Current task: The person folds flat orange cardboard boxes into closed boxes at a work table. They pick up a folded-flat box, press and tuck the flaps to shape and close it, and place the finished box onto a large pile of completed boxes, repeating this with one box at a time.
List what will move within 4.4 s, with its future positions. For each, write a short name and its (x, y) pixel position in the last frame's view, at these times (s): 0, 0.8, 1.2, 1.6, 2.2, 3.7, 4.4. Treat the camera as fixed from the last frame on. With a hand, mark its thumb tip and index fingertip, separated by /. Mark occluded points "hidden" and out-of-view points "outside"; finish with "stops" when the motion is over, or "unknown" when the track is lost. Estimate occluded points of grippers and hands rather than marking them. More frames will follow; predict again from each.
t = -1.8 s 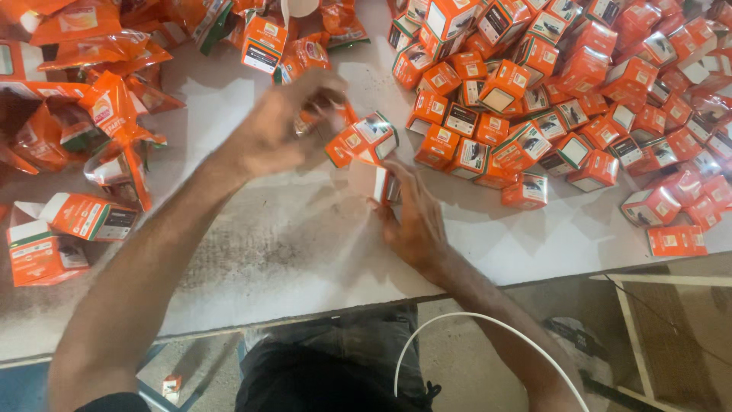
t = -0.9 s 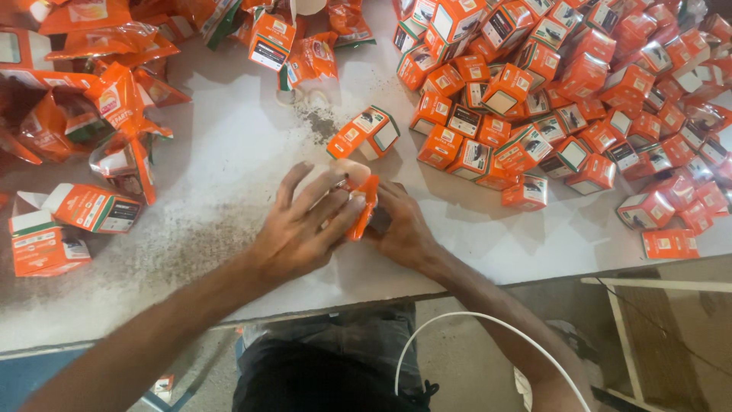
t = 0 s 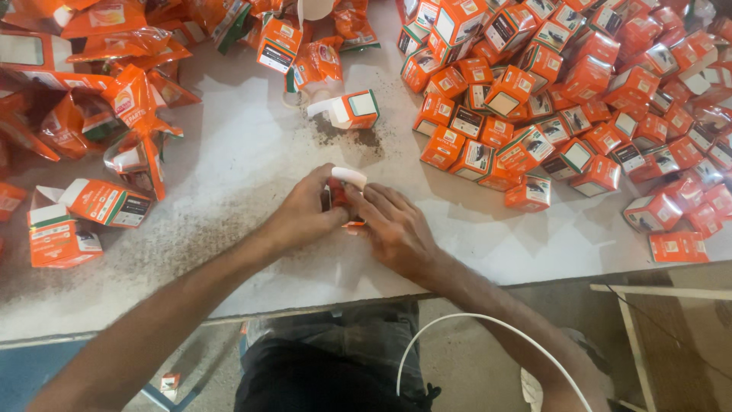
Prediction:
orange cardboard box: (349, 201) (353, 208) (361, 211) (355, 213) hidden hidden hidden
orange cardboard box: (353, 110) (353, 110) (353, 110) (353, 110) (345, 108) (346, 195) (343, 192)
orange plastic pouch: (317, 65) (317, 65) (317, 65) (317, 65) (324, 63) (344, 194) (344, 192)
left hand: (343, 207)/(355, 183) (351, 200)/(352, 191) (347, 226)/(351, 210) (347, 250)/(341, 226) (314, 98)/(325, 61) (339, 195)/(334, 180) (326, 192)/(332, 179)
right hand: (353, 230)/(351, 186) (353, 234)/(360, 215) (353, 231)/(377, 199) (352, 235)/(367, 192) (362, 135)/(346, 95) (338, 217)/(352, 180) (334, 216)/(344, 172)

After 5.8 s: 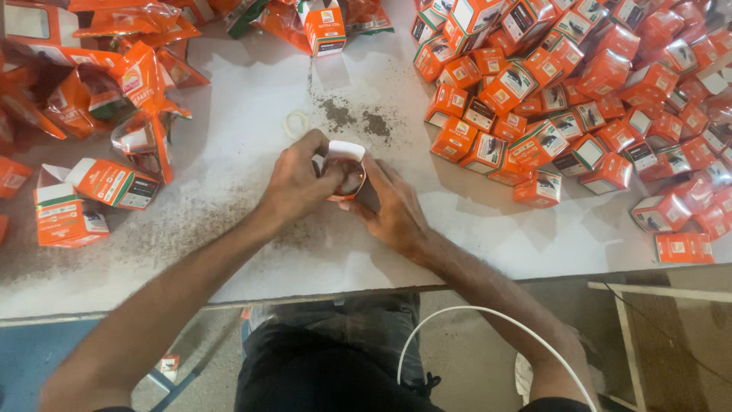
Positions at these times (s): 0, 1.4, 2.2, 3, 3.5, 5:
orange cardboard box: (345, 174) (350, 185) hidden (390, 65) stops
orange cardboard box: (325, 29) (325, 29) (382, 80) (355, 170) (345, 177) (332, 181)
orange plastic pouch: (282, 23) (282, 23) (282, 23) (305, 102) (341, 185) (328, 181)
left hand: (343, 166)/(335, 154) (337, 208)/(345, 188) (362, 108)/(378, 79) (293, 134)/(288, 106) (343, 197)/(331, 163) (323, 185)/(339, 167)
right hand: (342, 205)/(361, 153) (349, 210)/(366, 179) (376, 148)/(407, 105) (346, 194)/(357, 155) (352, 211)/(350, 172) (343, 209)/(339, 172)

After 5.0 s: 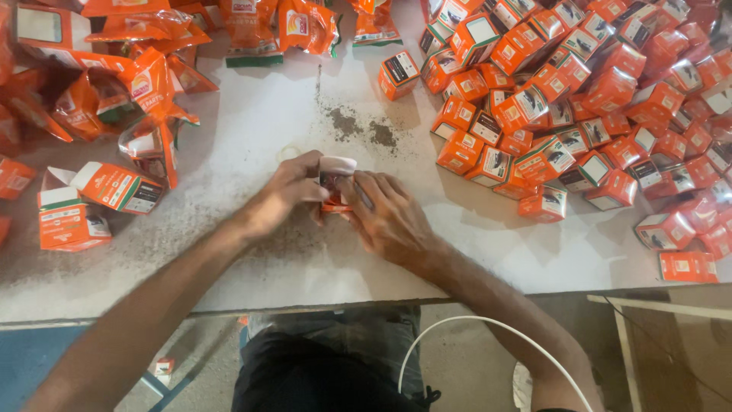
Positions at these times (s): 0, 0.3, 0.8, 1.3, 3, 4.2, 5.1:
orange cardboard box: hidden hidden hidden hidden hidden (386, 168) (357, 168)
orange plastic pouch: hidden hidden hidden hidden hidden (340, 135) (344, 167)
left hand: (327, 191)/(344, 174) (334, 185)/(332, 186) (329, 219)/(342, 194) (330, 211)/(335, 199) (421, 14)/outside (341, 154)/(341, 141) (352, 171)/(339, 143)
right hand: (347, 216)/(344, 179) (343, 218)/(344, 187) (349, 216)/(364, 189) (346, 218)/(361, 194) (487, 171)/(554, 137) (376, 193)/(393, 156) (352, 199)/(366, 156)

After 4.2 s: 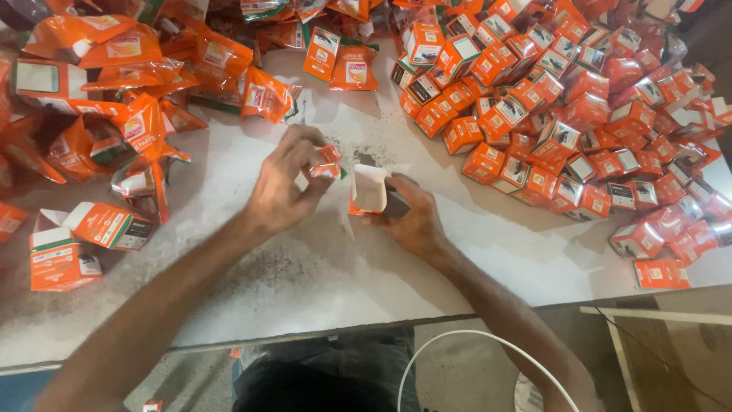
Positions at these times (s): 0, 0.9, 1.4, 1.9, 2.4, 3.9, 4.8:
orange cardboard box: (371, 192) (342, 192) (336, 189) (341, 196) (346, 197) (415, 132) (415, 132)
orange cardboard box: (321, 53) (321, 53) (321, 53) (321, 53) (321, 53) (372, 178) (365, 186)
orange plastic pouch: (325, 162) (330, 192) (333, 193) hidden hidden hidden hidden
orange plastic pouch: (355, 69) (355, 69) (355, 69) (355, 69) (355, 69) (331, 131) (361, 189)
left hand: (326, 180)/(326, 168) (338, 196)/(324, 171) (321, 191)/(334, 183) (334, 206)/(344, 184) (342, 221)/(347, 199) (338, 144)/(333, 126) (358, 188)/(359, 175)
right hand: (363, 216)/(377, 180) (340, 224)/(351, 182) (343, 218)/(343, 187) (343, 214)/(362, 185) (350, 217)/(354, 189) (356, 203)/(373, 169) (357, 215)/(366, 174)

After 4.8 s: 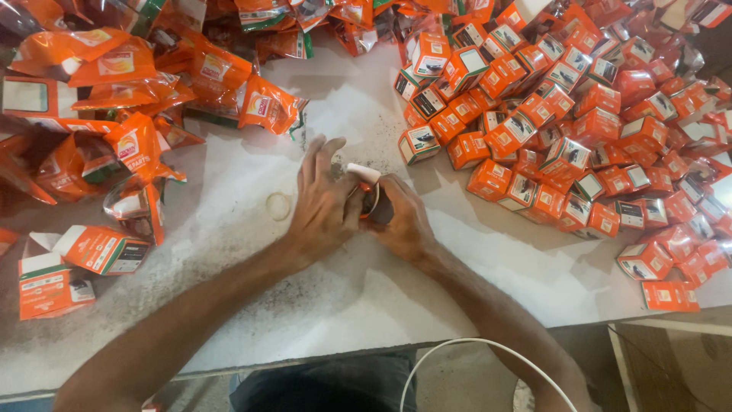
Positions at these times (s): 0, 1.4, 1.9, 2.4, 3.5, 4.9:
orange cardboard box: (366, 195) (360, 198) (362, 196) (415, 138) (437, 173) (437, 173)
orange plastic pouch: (271, 106) (271, 106) (271, 106) (271, 106) (299, 129) (352, 187)
left hand: (358, 195)/(360, 183) (352, 201)/(356, 183) (358, 216)/(360, 198) (223, 144)/(232, 116) (299, 146)/(293, 128) (350, 183)/(338, 178)
right hand: (357, 223)/(368, 181) (359, 212)/(372, 186) (360, 211)/(381, 173) (387, 170)/(421, 129) (346, 214)/(357, 176) (348, 211)/(372, 165)

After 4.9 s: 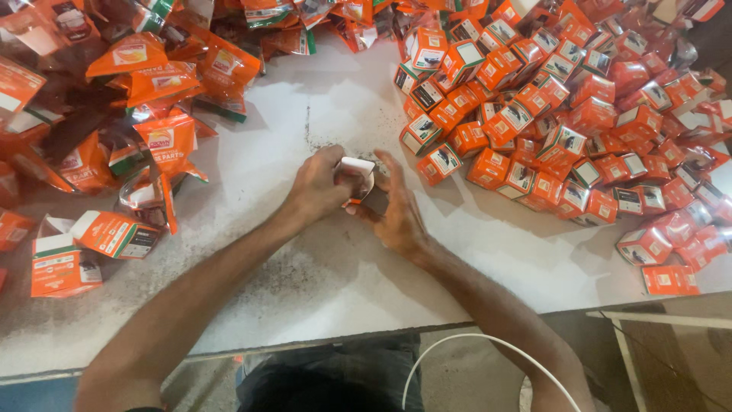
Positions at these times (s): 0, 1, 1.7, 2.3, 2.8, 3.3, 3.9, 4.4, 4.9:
orange cardboard box: hidden hidden hidden hidden (369, 159) (353, 183) (362, 188) (352, 181) (351, 185)
orange plastic pouch: (225, 73) (225, 73) (225, 73) (225, 73) (225, 73) (278, 98) (353, 188) (350, 180) (343, 182)
left hand: (351, 180)/(340, 175) (344, 193)/(360, 176) (338, 211)/(349, 201) unknown
right hand: (349, 206)/(372, 160) (351, 204)/(375, 174) (353, 210)/(376, 176) (354, 195)/(374, 150) (348, 220)/(378, 153) (351, 208)/(356, 173) stops

